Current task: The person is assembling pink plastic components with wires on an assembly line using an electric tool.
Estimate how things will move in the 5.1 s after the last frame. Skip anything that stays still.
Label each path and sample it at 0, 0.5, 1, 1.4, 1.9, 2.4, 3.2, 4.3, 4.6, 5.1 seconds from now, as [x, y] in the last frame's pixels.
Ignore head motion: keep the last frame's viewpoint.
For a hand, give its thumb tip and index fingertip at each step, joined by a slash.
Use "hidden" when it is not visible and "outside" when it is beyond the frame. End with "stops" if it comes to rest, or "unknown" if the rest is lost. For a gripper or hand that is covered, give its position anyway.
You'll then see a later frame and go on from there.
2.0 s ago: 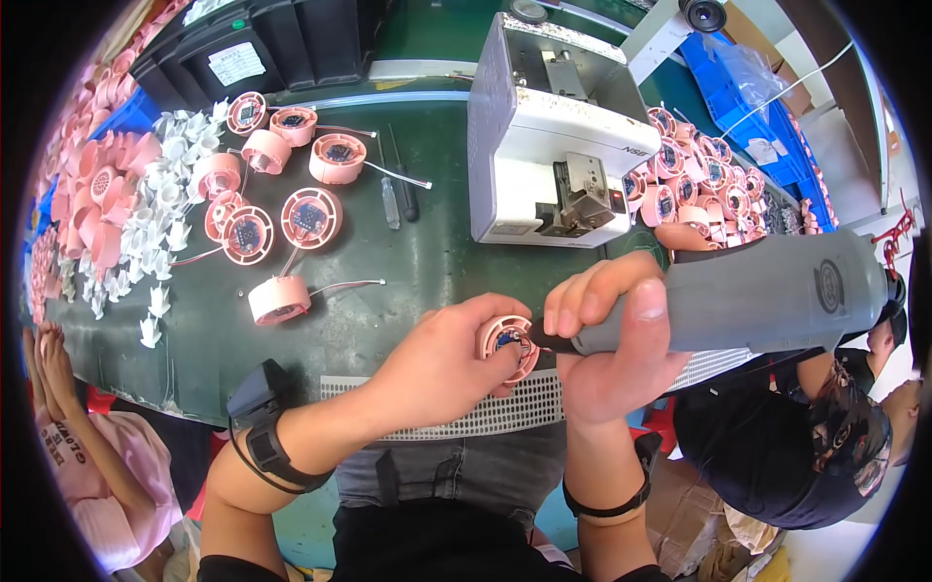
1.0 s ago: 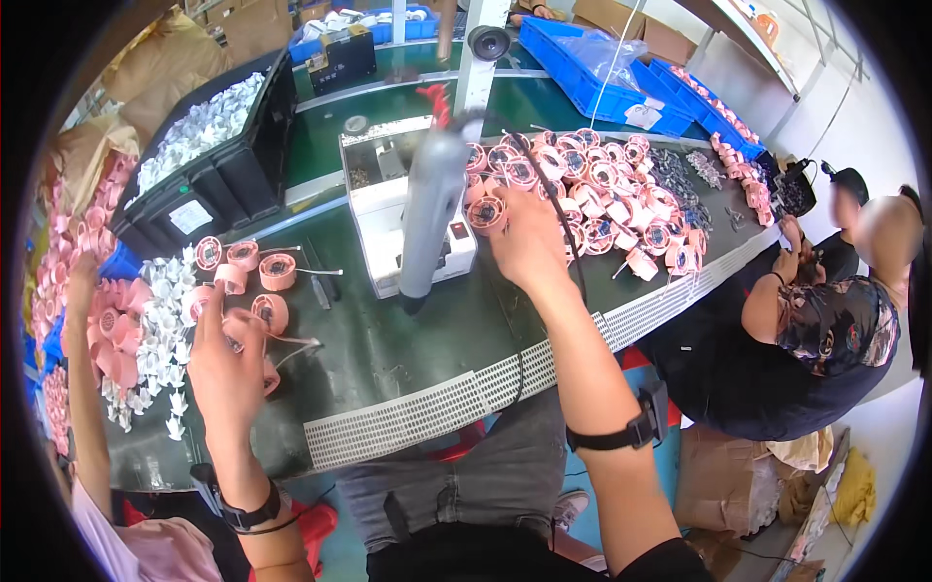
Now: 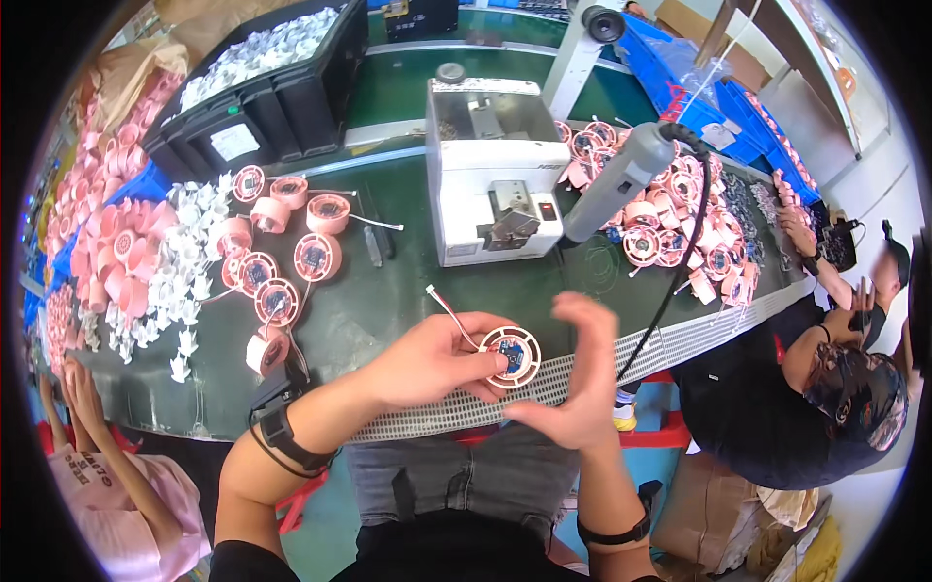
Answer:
gray electric screwdriver: [617, 183] [644, 165] [659, 142] [639, 140] [638, 239] [618, 272] [639, 309] [609, 148] stops
pink round housing with wire: [510, 356] [498, 351] [490, 348] [491, 345] [495, 341] [495, 341] [484, 336] [295, 236] stops
pink round housing with wire: hidden hidden hidden hidden hidden hidden hidden [544, 347] [480, 354] [476, 336]
left hand: [507, 364]/[518, 337] [492, 351]/[503, 324] [488, 333]/[495, 321] [486, 331]/[497, 318] [490, 325]/[497, 316] [491, 326]/[496, 320] [488, 322]/[493, 316] [502, 387]/[507, 341] [492, 366]/[501, 322] [487, 338]/[497, 298]
right hand: [506, 396]/[565, 310] [639, 176]/[626, 157] [608, 114]/[608, 94] [581, 113]/[573, 117] [594, 214]/[590, 180] [576, 260]/[575, 223] [518, 308]/[543, 275] [532, 363]/[571, 312] [491, 370]/[485, 329] [569, 190]/[623, 168]

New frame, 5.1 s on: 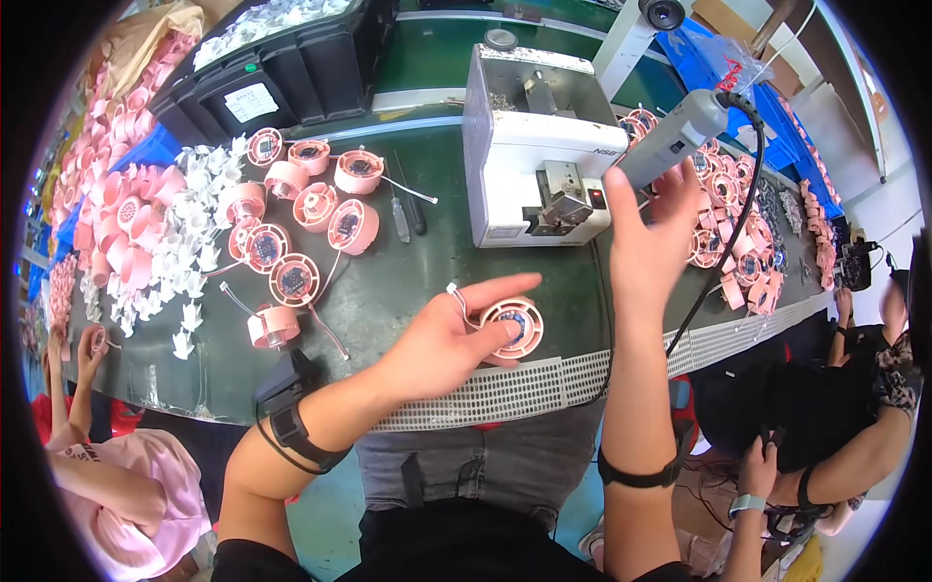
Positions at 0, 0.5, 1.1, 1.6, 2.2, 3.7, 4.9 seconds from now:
gray electric screwdriver: [668, 143] [748, 165] [722, 129] [692, 259] [686, 257] [669, 161] [669, 161]
pink round housing with wire: [511, 327] [506, 318] [503, 315] [505, 314] [511, 315] [249, 181] [249, 181]
pink round housing with wire: hidden hidden hidden hidden hidden [519, 349] [508, 331]
left hand: [521, 330]/[533, 287] [505, 307]/[520, 283] [503, 299]/[517, 283] [506, 298]/[521, 284] [512, 301]/[524, 295] [535, 350]/[547, 299] [516, 384]/[527, 285]
right hand: [620, 180]/[674, 164] [691, 132]/[711, 109] [640, 102]/[652, 101] [622, 237]/[637, 188] [584, 257]/[604, 205] [532, 349]/[547, 312] [534, 355]/[535, 336]

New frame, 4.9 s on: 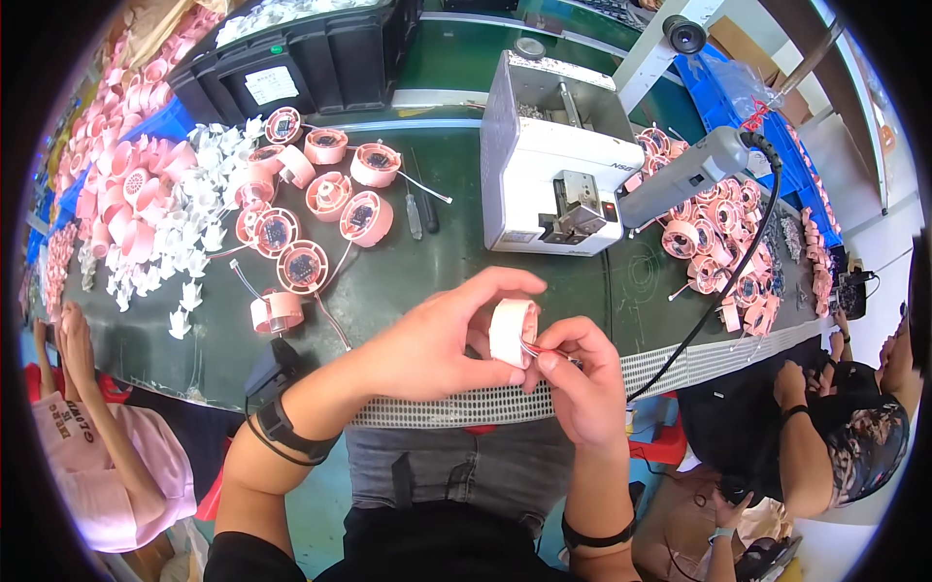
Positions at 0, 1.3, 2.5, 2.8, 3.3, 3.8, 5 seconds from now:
gray electric screwdriver: [681, 178] [681, 178] [681, 178] [681, 178] [681, 178] [681, 178] [735, 206]
pink round housing with wire: [514, 332] [478, 339] [517, 306] [519, 311] [520, 308] [509, 312] [504, 309]
left hand: [520, 384]/[536, 288] [490, 262]/[500, 340] [505, 282]/[541, 263] [510, 287]/[543, 269] [512, 289]/[539, 256] [514, 307]/[524, 277] [505, 300]/[514, 284]
right hand: [538, 358]/[540, 338] [508, 368]/[522, 367] [543, 329]/[548, 315] [523, 331]/[539, 317] [532, 313]/[547, 294] [654, 200]/[709, 199] [668, 176]/[670, 149]

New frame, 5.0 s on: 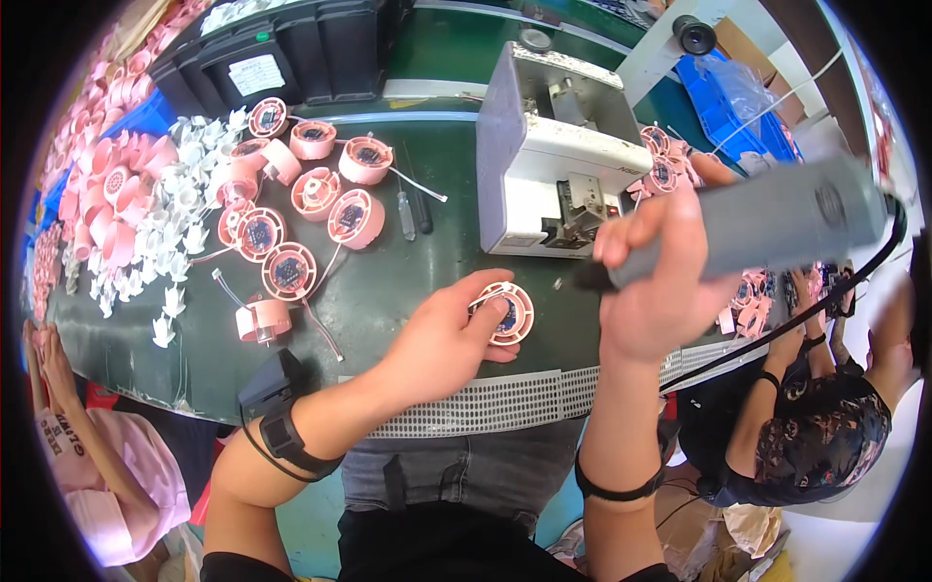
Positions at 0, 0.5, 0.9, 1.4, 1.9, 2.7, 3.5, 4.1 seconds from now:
gray electric screwdriver: [750, 223] [697, 272] [688, 258] [702, 224] stops
pink round housing with wire: [502, 313] [506, 312] [497, 312] [339, 276] [192, 242] stops
pink round housing with wire: hidden hidden hidden hidden hidden [704, 297] [525, 348] [520, 342]
left hand: [502, 301]/[509, 284] [507, 300]/[511, 287] [505, 293]/[512, 285] [342, 220]/[327, 165] [501, 359]/[509, 322] [546, 380]/[551, 360] [522, 359]/[541, 314] [513, 324]/[530, 303]
right hand: [684, 187]/[684, 156] [627, 249]/[632, 205] [573, 253]/[592, 218] [687, 216]/[715, 217] [660, 233]/[667, 218] [696, 289]/[716, 289] [526, 387]/[542, 348] [527, 368]/[533, 334]

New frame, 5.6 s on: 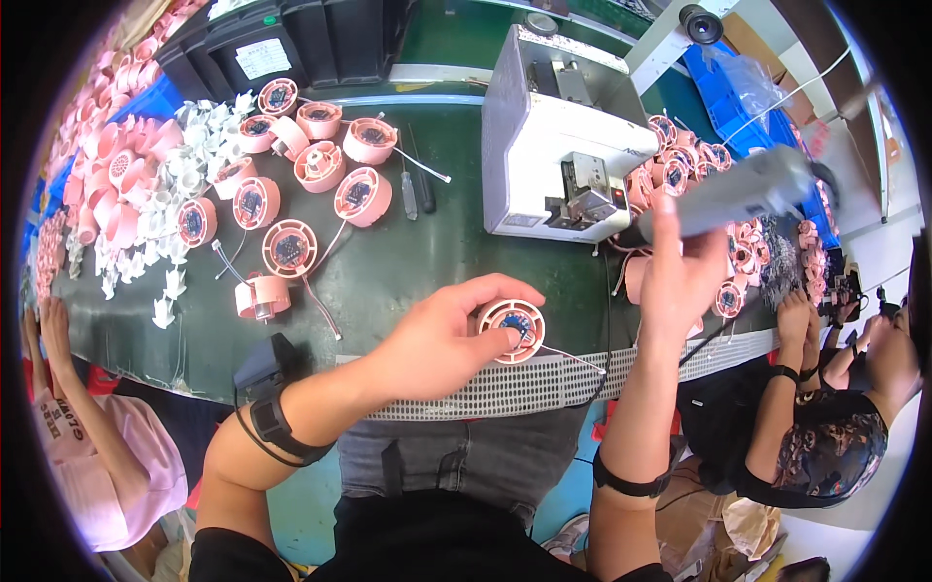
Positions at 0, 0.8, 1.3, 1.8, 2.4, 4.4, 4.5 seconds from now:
gray electric screwdriver: [721, 198] [757, 159] [726, 267] [714, 269] [692, 249] [709, 197] [709, 197]
pink round housing with wire: [511, 330] [509, 335] [511, 330] [514, 329] [494, 326] [354, 236] [354, 236]
left hand: [521, 338]/[536, 308] [520, 339]/[529, 312] [525, 331]/[528, 305] [527, 330]/[528, 306] [504, 324]/[508, 299] [513, 332]/[538, 290] [512, 332]/[537, 290]
right hand: [669, 205]/[689, 199] [658, 123]/[704, 101] [612, 247]/[618, 251] [587, 257]/[620, 228] [590, 268]/[621, 199] [540, 343]/[547, 321] [539, 342]/[544, 322]

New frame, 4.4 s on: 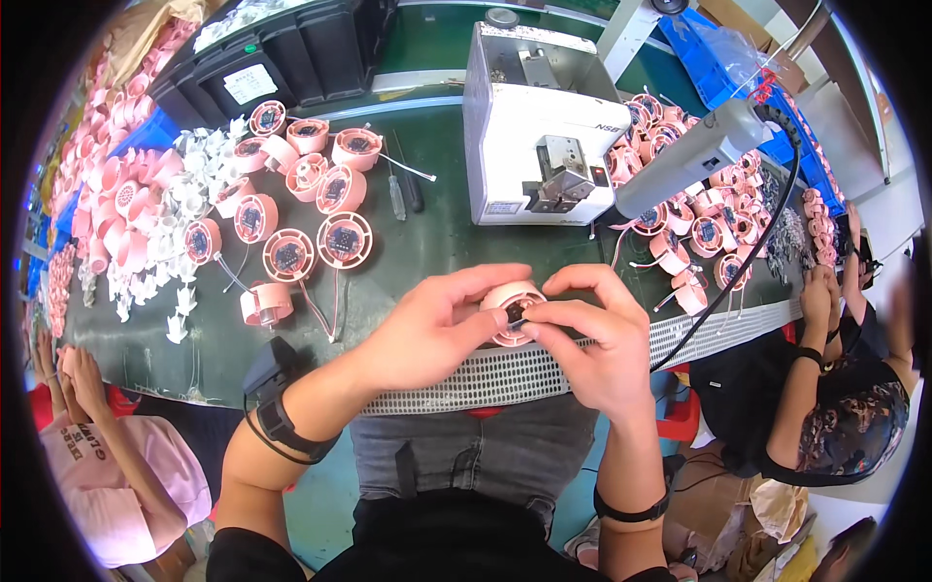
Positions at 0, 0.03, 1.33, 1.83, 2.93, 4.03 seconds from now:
gray electric screwdriver: [687, 162] [687, 162] [768, 191] [737, 137] [709, 236] [596, 163]
pink round housing with wire: hidden hidden hidden hidden [623, 197] [645, 210]
left hand: [504, 317]/[528, 275] [503, 317]/[527, 275] [518, 326]/[529, 289] [512, 326]/[518, 297] [519, 319]/[521, 295] [317, 181]/[286, 127]
right hand: [533, 326]/[536, 304] [532, 326]/[533, 305] [703, 162]/[722, 141] [663, 99]/[679, 81] [607, 233]/[663, 166] [648, 214]/[671, 209]

